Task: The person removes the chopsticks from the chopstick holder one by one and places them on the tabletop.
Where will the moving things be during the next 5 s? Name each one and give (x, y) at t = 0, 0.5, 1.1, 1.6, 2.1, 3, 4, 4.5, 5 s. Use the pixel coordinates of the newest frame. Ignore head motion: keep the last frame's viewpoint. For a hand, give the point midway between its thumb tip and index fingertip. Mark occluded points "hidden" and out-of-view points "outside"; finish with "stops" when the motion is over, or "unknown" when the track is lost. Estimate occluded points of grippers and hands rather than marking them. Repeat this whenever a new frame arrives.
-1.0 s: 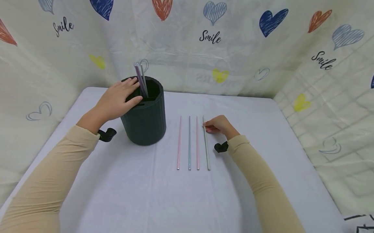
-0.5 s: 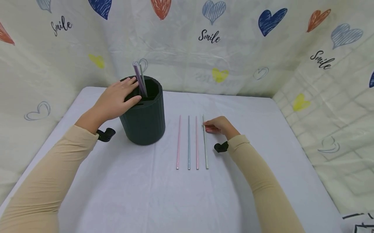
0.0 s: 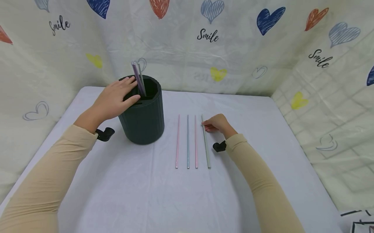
green chopstick: (143, 80) (143, 80) (143, 80) (143, 80) (143, 80) (142, 80) (158, 63) (168, 50) (190, 51)
right hand: (208, 124) (208, 125) (202, 101) (186, 86) (167, 72) (144, 73) (163, 45) (178, 27) (211, 16)

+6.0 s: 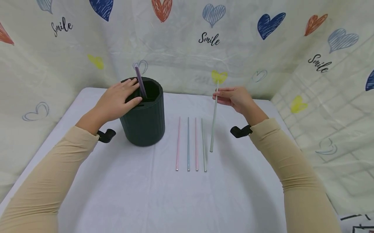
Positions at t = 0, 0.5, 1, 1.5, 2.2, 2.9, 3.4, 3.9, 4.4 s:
green chopstick: (214, 116) (216, 133) (213, 138) (211, 142) (211, 144) (212, 147) stops
right hand: (220, 92) (219, 110) (216, 117) (214, 121) (214, 124) (201, 101) (178, 85) (158, 78) (149, 77)

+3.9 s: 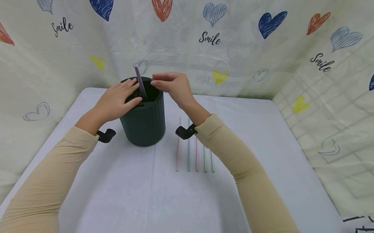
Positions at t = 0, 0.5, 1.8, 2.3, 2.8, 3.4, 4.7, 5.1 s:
purple chopstick: (141, 82) (141, 82) (146, 78) (158, 61) (180, 48) (220, 78) (225, 129) (222, 136)
right hand: (157, 79) (149, 78) (149, 70) (165, 45) (193, 28) (231, 55) (228, 107) (223, 116)

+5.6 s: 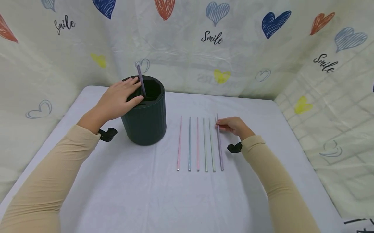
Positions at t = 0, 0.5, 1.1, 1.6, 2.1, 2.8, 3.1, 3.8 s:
blue chopstick: hidden (142, 81) (142, 81) (142, 81) (142, 81) (143, 81) (143, 81) (150, 75)
right hand: (222, 123) (223, 124) (213, 106) (184, 78) (158, 72) (148, 72) (146, 75) (154, 66)

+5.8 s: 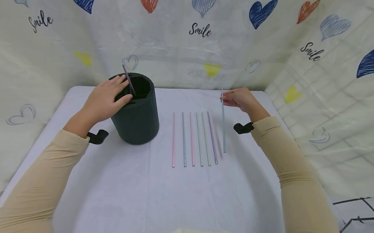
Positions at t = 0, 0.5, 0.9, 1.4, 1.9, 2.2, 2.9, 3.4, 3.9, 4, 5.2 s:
blue chopstick: (223, 120) (220, 132) (219, 136) stops
purple chopstick: (129, 80) (129, 80) (129, 80) (129, 80) (129, 80) (129, 80) (129, 80) (129, 82) (135, 56) (136, 52) (230, 107)
right hand: (226, 96) (223, 111) (222, 115) (220, 115) (203, 88) (174, 79) (130, 73) (129, 74) (136, 38) (138, 30) (235, 80)

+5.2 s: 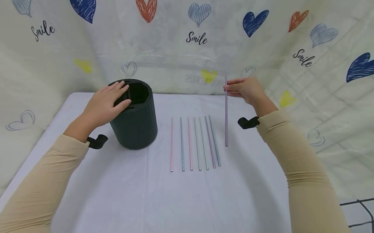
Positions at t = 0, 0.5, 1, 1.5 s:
purple chopstick: (226, 111) (226, 132) (222, 139) (221, 142)
right hand: (230, 85) (228, 110) (223, 118) (223, 124)

